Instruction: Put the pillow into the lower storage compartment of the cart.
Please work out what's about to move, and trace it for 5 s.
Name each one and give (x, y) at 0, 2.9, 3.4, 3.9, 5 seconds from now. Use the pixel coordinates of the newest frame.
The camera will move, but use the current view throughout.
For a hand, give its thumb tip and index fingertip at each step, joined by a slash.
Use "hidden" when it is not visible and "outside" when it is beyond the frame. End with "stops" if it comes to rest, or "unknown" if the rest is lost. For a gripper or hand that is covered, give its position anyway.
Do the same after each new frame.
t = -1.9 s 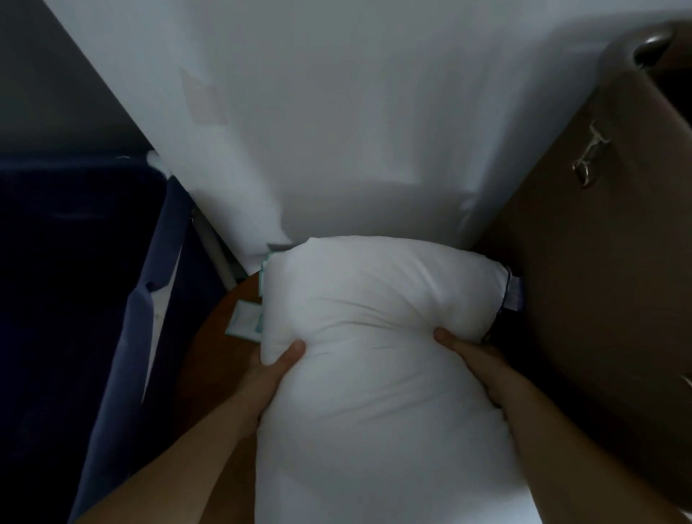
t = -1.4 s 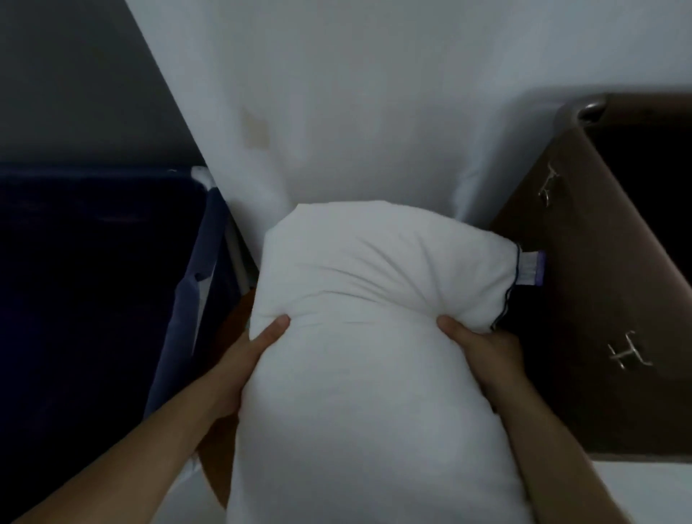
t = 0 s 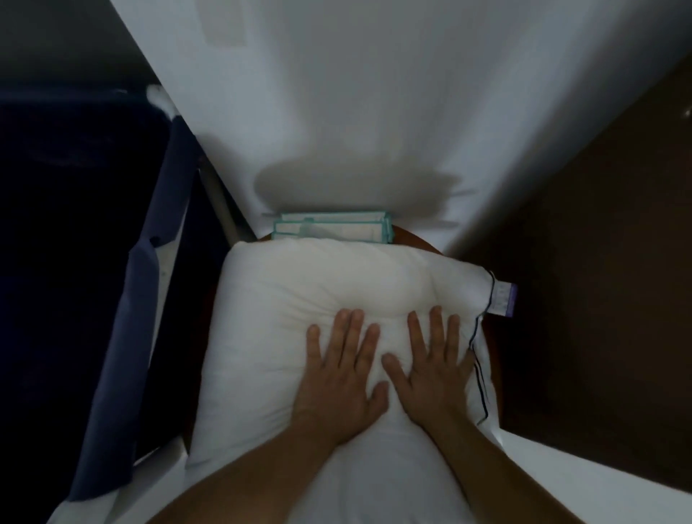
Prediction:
white pillow with dark piping: (346, 384) outside outside outside outside
left hand: (379, 385)/(366, 328) outside outside outside outside
right hand: (390, 353)/(416, 313) outside outside outside outside

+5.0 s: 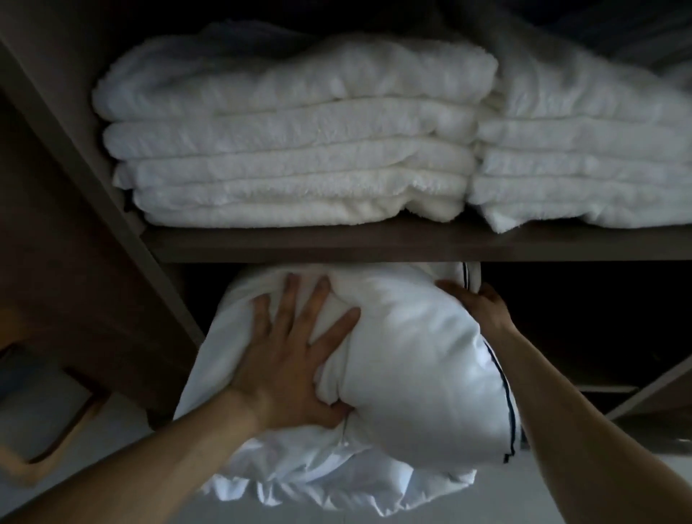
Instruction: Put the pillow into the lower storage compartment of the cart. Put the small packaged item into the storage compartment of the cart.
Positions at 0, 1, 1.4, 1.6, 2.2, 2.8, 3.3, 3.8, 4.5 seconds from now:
white pillow with dark piping: (357, 373) (361, 396) (335, 380) (331, 375) (324, 327) (321, 319) (325, 311) stops
left hand: (351, 411)/(354, 305) (340, 389)/(358, 309) (293, 450)/(314, 375) (278, 436)/(314, 382) (275, 331)/(306, 298) (302, 360)/(308, 293) (297, 360)/(315, 289) (271, 373)/(273, 298) unknown
right hand: (438, 284)/(451, 281) (430, 388)/(421, 307) (422, 371)/(425, 329) (409, 423)/(410, 369) (405, 341)/(394, 282) (380, 355)/(369, 283) (396, 344)/(382, 278) (311, 373)/(320, 288) unknown

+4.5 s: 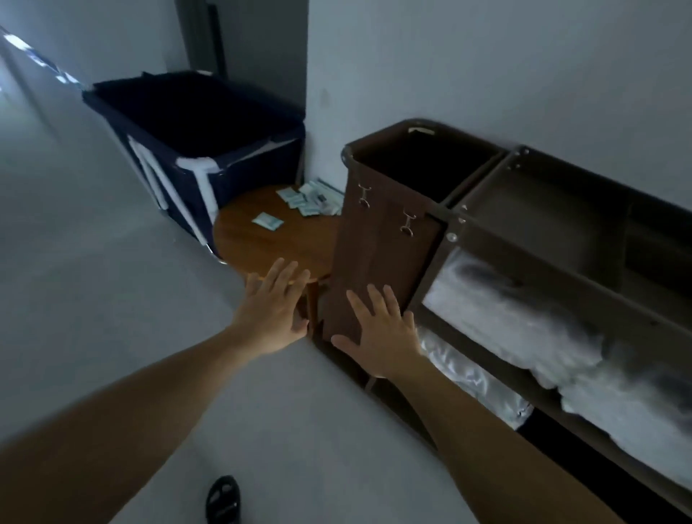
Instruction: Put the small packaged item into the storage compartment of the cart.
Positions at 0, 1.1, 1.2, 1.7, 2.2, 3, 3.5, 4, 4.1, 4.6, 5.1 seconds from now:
small white and teal packet: (268, 221) (268, 221) (268, 221) (266, 221) (265, 235) (259, 219) (266, 187) (275, 149) (285, 141) (374, 127) (502, 173)
small white and teal packet: (289, 196) (289, 196) (289, 196) (289, 196) (289, 196) (284, 199) (286, 172) (287, 134) (292, 127) (366, 121) (525, 182)
left hand: (310, 317)/(303, 266) (233, 190)/(230, 166) (239, 191)/(236, 170) (251, 206)/(252, 196) (258, 210)/(252, 216) (256, 200)/(256, 199) (259, 167)/(259, 166) (266, 128)/(265, 128) (275, 120)/(275, 123) (364, 108)/(364, 112) (498, 148)/(496, 156)
right hand: (334, 334)/(351, 287) (251, 194)/(267, 187) (255, 195)/(272, 188) (265, 205)/(279, 204) (267, 219)/(271, 221) (286, 199)/(295, 197) (285, 176)/(288, 175) (293, 141)/(295, 146) (299, 134)/(304, 140) (384, 137)/(392, 139) (547, 203)/(555, 209)

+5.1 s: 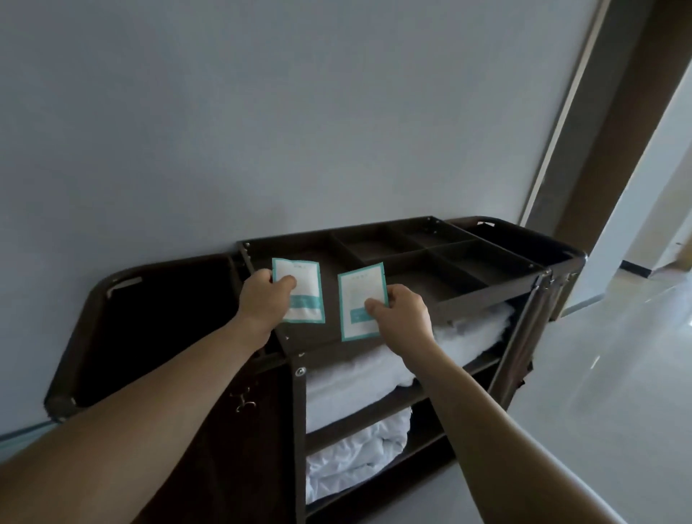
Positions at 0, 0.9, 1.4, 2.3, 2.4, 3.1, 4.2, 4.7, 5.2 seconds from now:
small white and teal packet: (298, 291) (338, 223) (321, 227) (353, 229) (359, 230) (359, 252) hidden hidden hidden
small white and teal packet: (363, 301) (378, 217) (362, 231) (377, 228) (377, 228) (377, 228) hidden hidden hidden
left hand: (288, 278)/(288, 283) (331, 218)/(331, 221) (310, 225)/(313, 226) (343, 227)/(348, 229) (344, 225)/(348, 229) (320, 242)/(321, 245) (27, 448)/outside outside outside
right hand: (370, 298)/(374, 297) (382, 223)/(384, 222) (356, 242)/(361, 243) (352, 227)/(354, 235) (357, 230)/(358, 232) (358, 252)/(365, 253) (102, 377)/(105, 352) outside outside

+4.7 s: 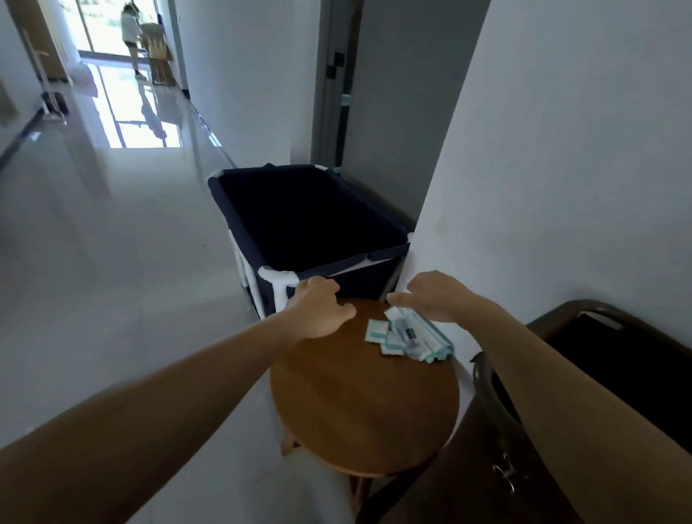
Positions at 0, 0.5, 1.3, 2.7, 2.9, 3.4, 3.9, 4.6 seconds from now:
small white and teal packet: (376, 331) (376, 331) (377, 324) (355, 334) (353, 324) (378, 282) (449, 260) outside
small white and teal packet: (393, 344) (393, 344) (393, 344) (374, 359) (378, 359) (401, 316) (480, 310) hidden
left hand: (350, 306)/(335, 283) (353, 271)/(344, 263) (355, 312)/(351, 312) (354, 324)/(356, 324) (352, 314)/(353, 315) (381, 278)/(381, 274) (459, 259)/(457, 259) outside
right hand: (386, 294)/(407, 302) (373, 268)/(389, 271) (376, 321)/(389, 331) (372, 351)/(390, 356) (377, 347)/(386, 351) (402, 307)/(407, 315) (487, 305)/(491, 315) unknown

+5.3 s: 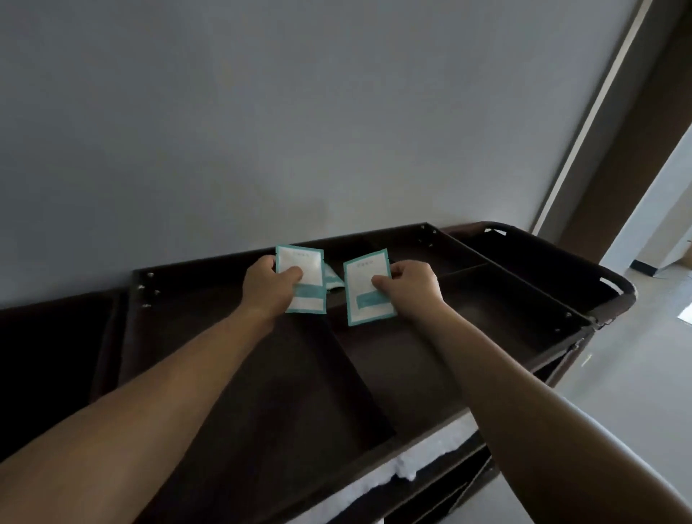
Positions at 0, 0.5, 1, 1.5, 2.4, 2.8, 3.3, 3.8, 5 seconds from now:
small white and teal packet: (301, 280) (316, 242) (318, 240) (328, 236) (346, 264) (361, 265) hidden hidden hidden
small white and teal packet: (369, 287) (348, 257) (333, 270) (345, 264) (345, 264) (345, 264) hidden hidden hidden
left hand: (294, 269)/(292, 269) (285, 247)/(285, 246) (288, 248)/(288, 245) (301, 238)/(305, 242) (263, 266)/(255, 266) (202, 312)/(166, 310) unknown
right hand: (374, 277)/(376, 280) (344, 255)/(352, 258) (338, 270)/(339, 272) (315, 240)/(320, 255) (339, 258)/(344, 248) (231, 288)/(226, 263) outside unknown

